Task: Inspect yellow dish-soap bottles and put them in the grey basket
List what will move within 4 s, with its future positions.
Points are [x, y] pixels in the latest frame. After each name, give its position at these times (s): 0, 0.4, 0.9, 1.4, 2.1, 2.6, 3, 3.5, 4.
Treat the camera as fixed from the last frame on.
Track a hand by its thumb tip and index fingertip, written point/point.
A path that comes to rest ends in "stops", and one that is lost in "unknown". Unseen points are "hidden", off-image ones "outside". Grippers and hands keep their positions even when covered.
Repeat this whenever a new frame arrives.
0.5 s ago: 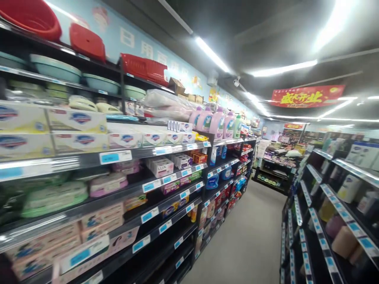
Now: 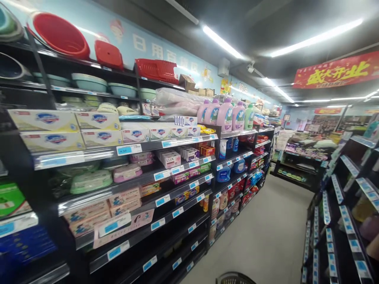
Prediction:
yellow dish-soap bottle: hidden [222, 282] [246, 277] outside outside stops

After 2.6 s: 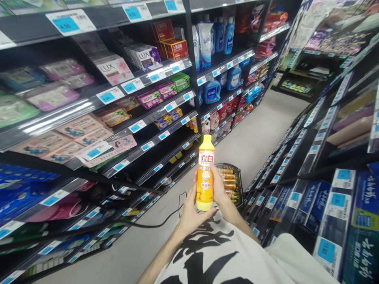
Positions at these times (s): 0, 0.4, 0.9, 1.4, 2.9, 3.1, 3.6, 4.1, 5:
yellow dish-soap bottle: [205, 174] [205, 173] [205, 173] [206, 173] [204, 176] [206, 184] [205, 178] [208, 182] [208, 182]
left hand: [213, 206]/[201, 180] [213, 206]/[200, 180] [213, 206]/[199, 179] [212, 206]/[198, 180] [208, 209]/[203, 186] [200, 220]/[212, 202] [213, 212]/[206, 197] [214, 216]/[211, 204] [212, 213]/[210, 203]
right hand: [211, 161]/[200, 171] [210, 161]/[200, 168] [215, 160]/[200, 170] [214, 159]/[198, 170] [214, 160]/[199, 163] [217, 159]/[201, 159] [213, 162]/[201, 166] [222, 158]/[203, 166] [220, 159]/[204, 168]

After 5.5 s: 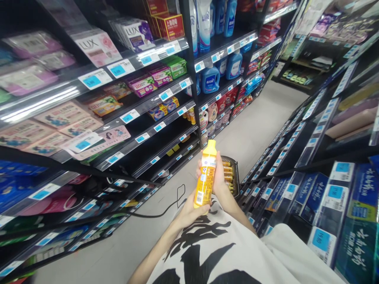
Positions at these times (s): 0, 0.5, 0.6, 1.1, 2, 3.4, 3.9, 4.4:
yellow dish-soap bottle: [205, 176] [206, 176] [206, 176] [210, 174] [209, 178] [212, 179] stops
left hand: [210, 205]/[209, 195] [210, 205]/[209, 195] [210, 205]/[209, 196] [208, 202]/[203, 183] [212, 212]/[208, 192] [214, 216]/[207, 184] [213, 216]/[207, 187] [212, 215]/[208, 188]
right hand: [220, 151]/[203, 161] [220, 152]/[204, 160] [220, 151]/[203, 159] [227, 154]/[210, 158] [220, 152]/[204, 155] [222, 148]/[208, 153] stops

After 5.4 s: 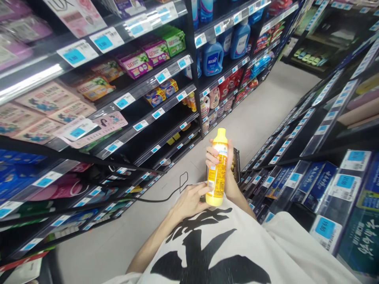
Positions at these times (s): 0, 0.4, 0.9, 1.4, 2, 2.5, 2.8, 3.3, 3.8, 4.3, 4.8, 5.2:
right hand: [227, 138]/[214, 141] [230, 139]/[214, 142] [225, 137]/[209, 142] [221, 135]/[208, 143] [213, 138]/[205, 141] [223, 136]/[208, 143] stops

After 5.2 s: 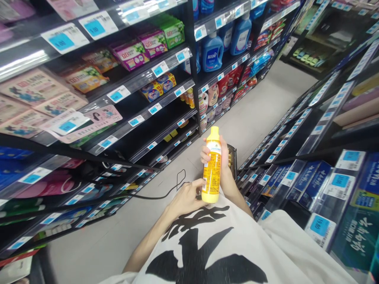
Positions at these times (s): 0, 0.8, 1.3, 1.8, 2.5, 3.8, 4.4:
yellow dish-soap bottle: [211, 166] [211, 164] [209, 162] [209, 160] [208, 148] [206, 140] [195, 111]
left hand: [205, 198]/[206, 186] [208, 199]/[203, 178] [209, 193]/[198, 171] [198, 185]/[205, 184] [208, 162]/[205, 153] unknown
right hand: [221, 134]/[206, 140] [220, 134]/[206, 140] [220, 134]/[211, 141] [224, 138]/[214, 137] [200, 153]/[204, 145] [207, 146]/[211, 144] [197, 167]/[197, 172]

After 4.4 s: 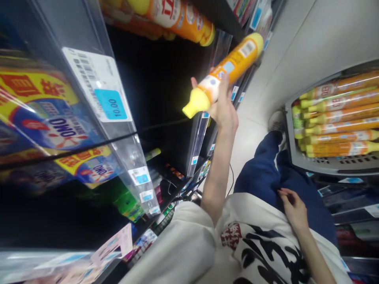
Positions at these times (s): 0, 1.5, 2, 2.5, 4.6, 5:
yellow dish-soap bottle: [225, 73] [113, 49] [137, 54] hidden hidden hidden
left hand: [215, 79]/[223, 62] [150, 34]/[148, 42] unknown
right hand: [281, 192]/[281, 190] [286, 192]/[284, 190] [284, 187]/[282, 186] [297, 170]/[293, 173] unknown

